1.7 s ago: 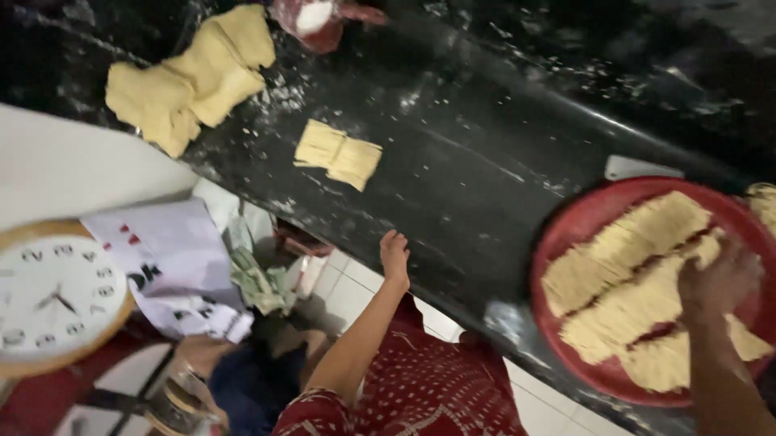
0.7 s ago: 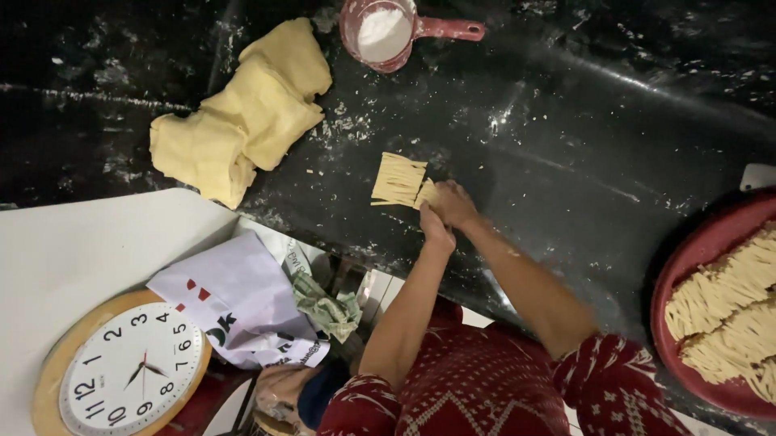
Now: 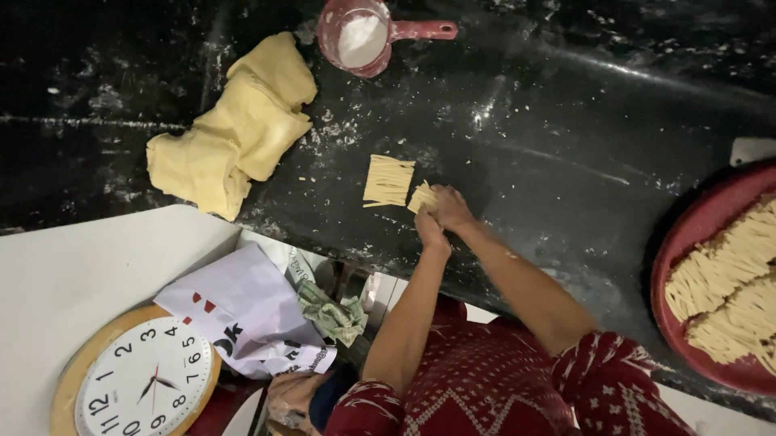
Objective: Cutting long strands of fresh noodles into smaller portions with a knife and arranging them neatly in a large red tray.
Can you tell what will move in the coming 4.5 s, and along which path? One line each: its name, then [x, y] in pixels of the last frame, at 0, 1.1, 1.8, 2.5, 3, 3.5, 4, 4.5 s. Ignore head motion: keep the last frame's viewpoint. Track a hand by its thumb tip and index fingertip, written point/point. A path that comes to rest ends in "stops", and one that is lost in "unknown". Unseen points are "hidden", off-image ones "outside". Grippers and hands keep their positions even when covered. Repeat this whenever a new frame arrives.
bundle of cut noodles: [423, 197] [577, 252] outside outside outside hidden hidden hidden
left hand: [430, 207]/[438, 213] [573, 251]/[559, 239] outside outside outside [449, 229]/[447, 226] [367, 197]/[378, 202] [373, 177]/[387, 180]
right hand: [425, 211]/[430, 191] [577, 264]/[573, 235] outside outside outside [566, 194]/[563, 184] [391, 166]/[393, 146] [383, 182]/[395, 177]

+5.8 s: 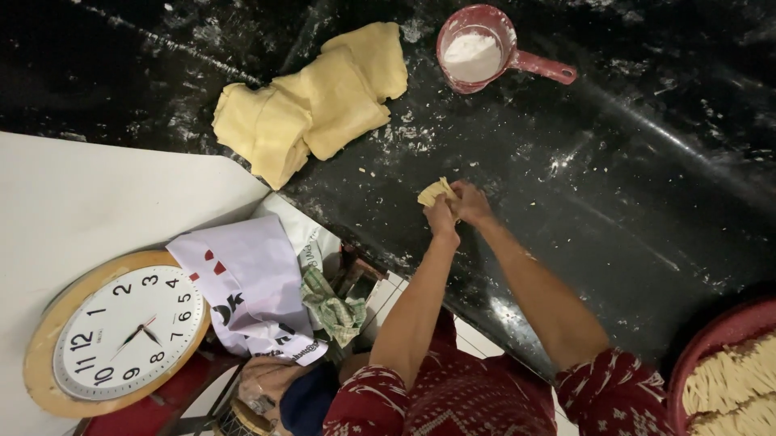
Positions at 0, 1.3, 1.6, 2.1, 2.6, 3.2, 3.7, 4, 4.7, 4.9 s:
bundle of cut noodles: [438, 195] [691, 350] [757, 390] [759, 354] outside [762, 348] [770, 350] [770, 351] hidden hidden
left hand: [444, 199]/[447, 200] [680, 341]/[652, 320] [759, 388]/[724, 361] [737, 362]/[705, 344] [769, 352]/[751, 328] [727, 319]/[718, 310] [745, 349]/[736, 327] [730, 337]/[732, 324] [732, 338]/[733, 327] [749, 350]/[747, 335]
right hand: [446, 200]/[447, 190] [691, 365]/[693, 332] [750, 394]/[757, 362] [763, 363]/[765, 333] [761, 348]/[766, 333] [768, 348]/[774, 331] [763, 342]/[767, 328] [772, 348]/[775, 336] [747, 354]/[742, 343] [745, 354]/[742, 343]

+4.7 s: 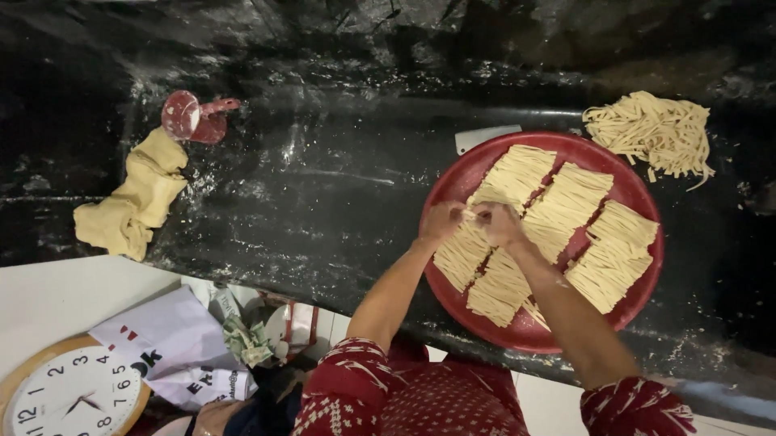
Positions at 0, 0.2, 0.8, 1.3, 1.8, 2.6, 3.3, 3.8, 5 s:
large round red tray: [542, 241] [542, 241] [542, 241] [542, 241] [535, 245] [513, 280] [520, 377] outside hidden
left hand: [463, 216]/[467, 208] [466, 219]/[468, 209] [468, 220]/[467, 212] [462, 218]/[461, 208] [431, 213]/[412, 206] [416, 242]/[414, 239] [380, 324]/[388, 294] outside unknown
right hand: [474, 223]/[470, 216] [475, 224]/[472, 217] [478, 224]/[472, 216] [478, 221]/[472, 213] [639, 298]/[665, 293] [600, 335]/[617, 326] outside outside unknown

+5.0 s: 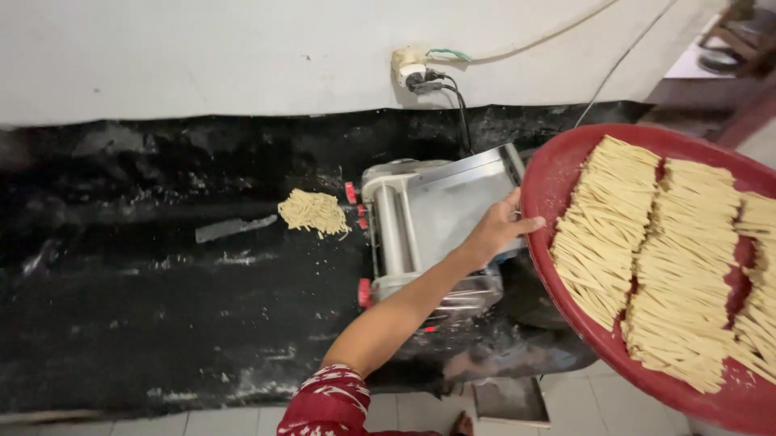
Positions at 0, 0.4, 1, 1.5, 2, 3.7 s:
large round red tray: [673, 269] [722, 260] [636, 239] [615, 241] [601, 233] [604, 232]
left hand: [555, 224]/[537, 183] [618, 278]/[585, 223] [540, 260]/[534, 260] [528, 253]/[531, 266] [519, 257]/[515, 263] [536, 349]/[542, 346]

